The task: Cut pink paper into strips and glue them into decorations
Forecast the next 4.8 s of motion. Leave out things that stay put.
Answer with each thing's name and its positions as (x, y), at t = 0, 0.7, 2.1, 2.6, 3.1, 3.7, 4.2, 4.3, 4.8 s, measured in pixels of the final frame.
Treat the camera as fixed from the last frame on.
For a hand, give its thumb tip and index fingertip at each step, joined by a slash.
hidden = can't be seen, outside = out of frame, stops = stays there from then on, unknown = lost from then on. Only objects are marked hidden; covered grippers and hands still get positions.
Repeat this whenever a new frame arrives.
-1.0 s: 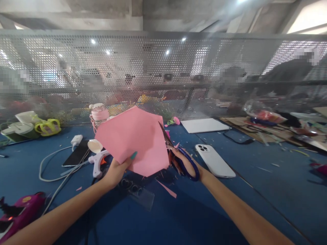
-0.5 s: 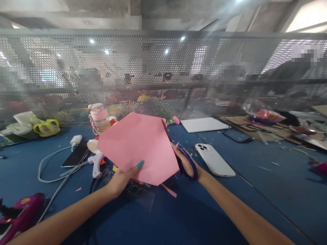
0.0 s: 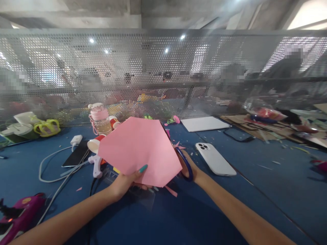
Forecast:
blue-handled scissors: (181, 150) (182, 144) (189, 134) (178, 147) (153, 167) (156, 164) (164, 154) (161, 156) (171, 159)
pink paper polygon: (140, 150) (126, 135) (129, 132) (139, 122) (135, 141) stops
narrow pink paper strip: hidden hidden hidden hidden (150, 177) (146, 174) (139, 160) (136, 157) (128, 151)
left hand: (148, 168)/(150, 178) (131, 147)/(126, 152) (112, 136)/(113, 137) (147, 123)/(152, 130) (154, 174)/(157, 163) (148, 178)/(148, 168) (145, 168)/(143, 157) (144, 165)/(141, 157) (139, 157)/(136, 157)

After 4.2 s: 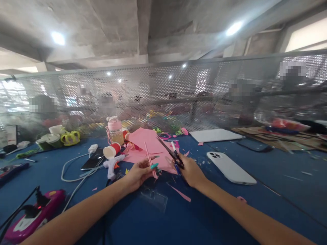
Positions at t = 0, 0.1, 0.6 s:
blue-handled scissors: (173, 155) (171, 157) (181, 161)
narrow pink paper strip: (150, 160) (148, 158) (140, 153)
left hand: (156, 167)/(154, 158) (155, 166)/(152, 158) (150, 160)/(147, 159)
right hand: (168, 159)/(173, 164) (168, 162)/(174, 165) (176, 163)/(178, 166)

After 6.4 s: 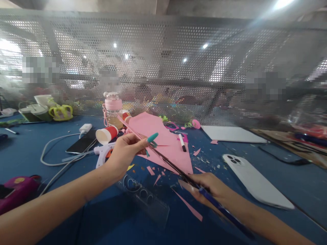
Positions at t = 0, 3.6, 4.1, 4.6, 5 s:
narrow pink paper strip: (139, 138) (147, 143) (150, 147) (153, 150) (152, 146)
left hand: (155, 139)/(149, 144) (154, 142)/(151, 147) (156, 144)/(154, 150) (157, 148)/(158, 148) (158, 145)/(156, 140)

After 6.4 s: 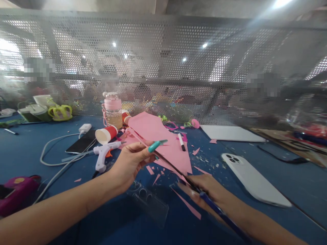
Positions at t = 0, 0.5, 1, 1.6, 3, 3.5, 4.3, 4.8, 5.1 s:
blue-handled scissors: (192, 184) (193, 185) (195, 163) (192, 160) (202, 167) (198, 176) (199, 179) stops
narrow pink paper strip: (154, 152) (156, 154) (147, 154) (145, 162) (150, 140) (154, 153) (156, 156) stops
left hand: (158, 147)/(152, 148) (161, 151)/(155, 150) (147, 144)/(145, 145) (154, 153)/(154, 150) (136, 134)/(143, 140) (136, 142)/(142, 149) (138, 144)/(144, 151) (140, 144)/(146, 151) (141, 145)/(146, 152)
right hand: (177, 187)/(191, 206) (178, 188)/(192, 207) (187, 165)/(195, 176) (188, 163)/(198, 174) (204, 173)/(208, 192) (209, 187)/(218, 203) (198, 187)/(212, 204) stops

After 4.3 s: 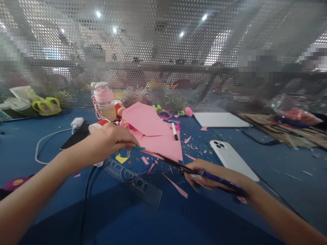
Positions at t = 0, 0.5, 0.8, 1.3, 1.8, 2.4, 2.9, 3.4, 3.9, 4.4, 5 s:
narrow pink paper strip: (149, 152) (149, 153) (149, 152) (149, 152) (149, 152) (149, 155) (149, 157) (149, 158) (143, 150) (142, 148) (144, 150)
left hand: (131, 142)/(138, 148) (133, 143)/(139, 148) (134, 143)/(139, 149) (134, 143)/(139, 148) (132, 143)/(138, 148) (137, 146)/(142, 152) (138, 149)/(144, 156) (140, 149)/(145, 157) (131, 140)/(130, 148) (130, 135)/(126, 146) (136, 138)/(131, 149)
right hand: (186, 178)/(197, 188) (183, 176)/(196, 187) (184, 177)/(196, 187) (185, 179)/(200, 181) (184, 180)/(203, 181) (184, 180)/(201, 181) (183, 185)/(201, 183) (181, 185)/(199, 183) (182, 185)/(200, 181) (182, 183)/(199, 180) (179, 182)/(197, 182)

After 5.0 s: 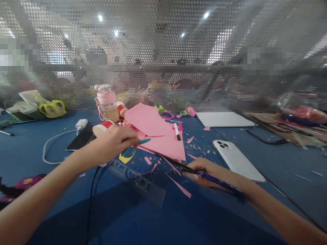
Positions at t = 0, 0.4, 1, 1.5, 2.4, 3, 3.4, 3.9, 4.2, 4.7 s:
blue-handled scissors: (186, 168) (186, 170) (185, 172) (183, 172) (182, 165) (183, 147) (186, 148) stops
narrow pink paper strip: (147, 150) (150, 153) (150, 155) (150, 156) (153, 131) (152, 113) (140, 115) (133, 118) (130, 122) (134, 125)
left hand: (139, 139)/(134, 149) (141, 142)/(137, 152) (145, 145)/(138, 156) (145, 148)/(140, 159) (140, 130)/(139, 141) (140, 133)/(142, 134) (137, 134)/(141, 129) (139, 135)/(139, 131) (139, 135)/(139, 132) (141, 138)/(140, 136)

